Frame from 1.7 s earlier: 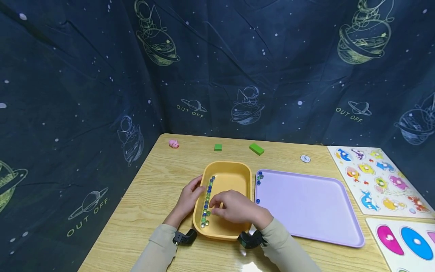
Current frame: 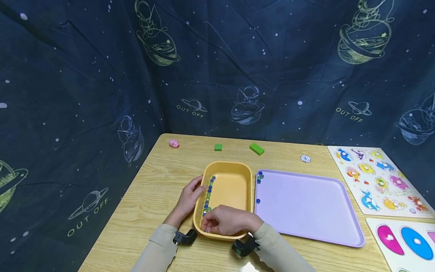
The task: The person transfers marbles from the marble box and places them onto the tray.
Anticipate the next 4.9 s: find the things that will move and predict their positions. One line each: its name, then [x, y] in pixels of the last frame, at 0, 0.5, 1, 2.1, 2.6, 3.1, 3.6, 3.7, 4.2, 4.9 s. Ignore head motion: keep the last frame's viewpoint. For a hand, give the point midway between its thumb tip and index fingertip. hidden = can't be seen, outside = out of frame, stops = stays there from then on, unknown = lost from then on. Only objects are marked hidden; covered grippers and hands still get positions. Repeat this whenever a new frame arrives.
blue glass marble: [203, 226] [205, 220] [224, 198] [268, 173] [273, 179] [272, 180] [259, 190] stops
right hand: [201, 229] [201, 219] [216, 198] [260, 172] [265, 176] [264, 177] [261, 172] [259, 171] [230, 183] [205, 209]

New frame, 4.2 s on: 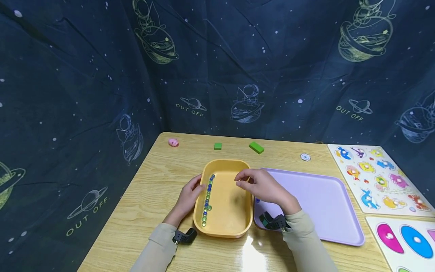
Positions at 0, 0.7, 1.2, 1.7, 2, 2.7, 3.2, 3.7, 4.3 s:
green glass marble: hidden hidden hidden hidden hidden [204, 225] [223, 201] [257, 173] [267, 172]
right hand: [230, 182] [205, 208] [203, 215] [201, 225] [201, 228] [201, 227] [217, 203] [248, 173] [259, 173]

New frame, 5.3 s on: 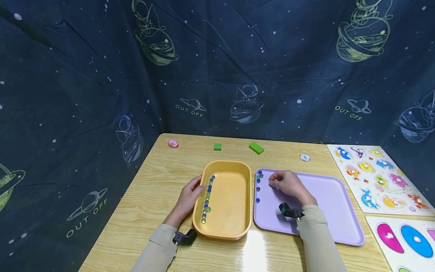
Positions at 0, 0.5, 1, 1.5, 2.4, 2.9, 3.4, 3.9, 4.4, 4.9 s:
green glass marble: hidden hidden hidden hidden hidden hidden [198, 227] [209, 202] [254, 168] [268, 179]
right hand: [263, 181] [241, 175] [209, 190] [198, 205] [195, 217] [196, 229] [196, 229] [204, 201] [246, 169] [261, 178]

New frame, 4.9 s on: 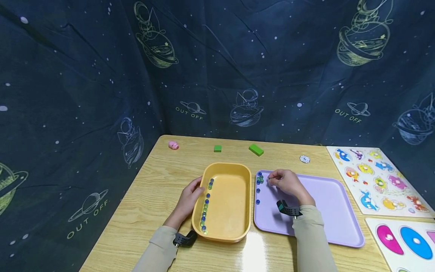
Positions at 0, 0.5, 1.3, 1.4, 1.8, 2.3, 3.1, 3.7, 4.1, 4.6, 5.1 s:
blue glass marble: hidden hidden hidden hidden hidden hidden hidden [204, 228] [215, 208] [244, 178] [270, 175]
right hand: [262, 180] [262, 181] [224, 183] [216, 189] [203, 206] [199, 217] [202, 229] [202, 227] [208, 211] [235, 180] [262, 175]

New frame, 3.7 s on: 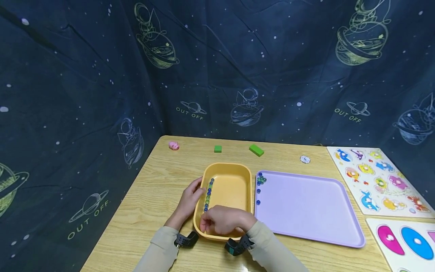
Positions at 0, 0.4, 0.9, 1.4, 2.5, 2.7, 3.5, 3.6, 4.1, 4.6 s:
blue glass marble: [203, 227] [214, 208] [243, 178] [269, 175] [270, 182] [266, 183] stops
right hand: [201, 227] [207, 210] [234, 179] [261, 176] [262, 180] [254, 171] [200, 210] [199, 213] [202, 218] [202, 215]

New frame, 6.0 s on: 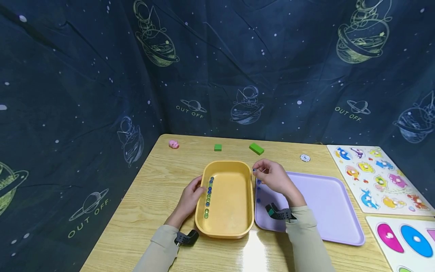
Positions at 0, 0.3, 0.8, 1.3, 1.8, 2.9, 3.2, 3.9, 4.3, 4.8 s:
blue glass marble: [255, 171] [270, 176] [271, 181] [266, 181] [266, 181] hidden hidden hidden hidden hidden
green glass marble: hidden hidden hidden hidden hidden hidden hidden [203, 223] [223, 192] [262, 175]
right hand: [247, 171] [262, 176] [264, 179] [257, 172] [215, 188] [203, 214] [205, 218] [200, 223] [216, 191] [254, 172]

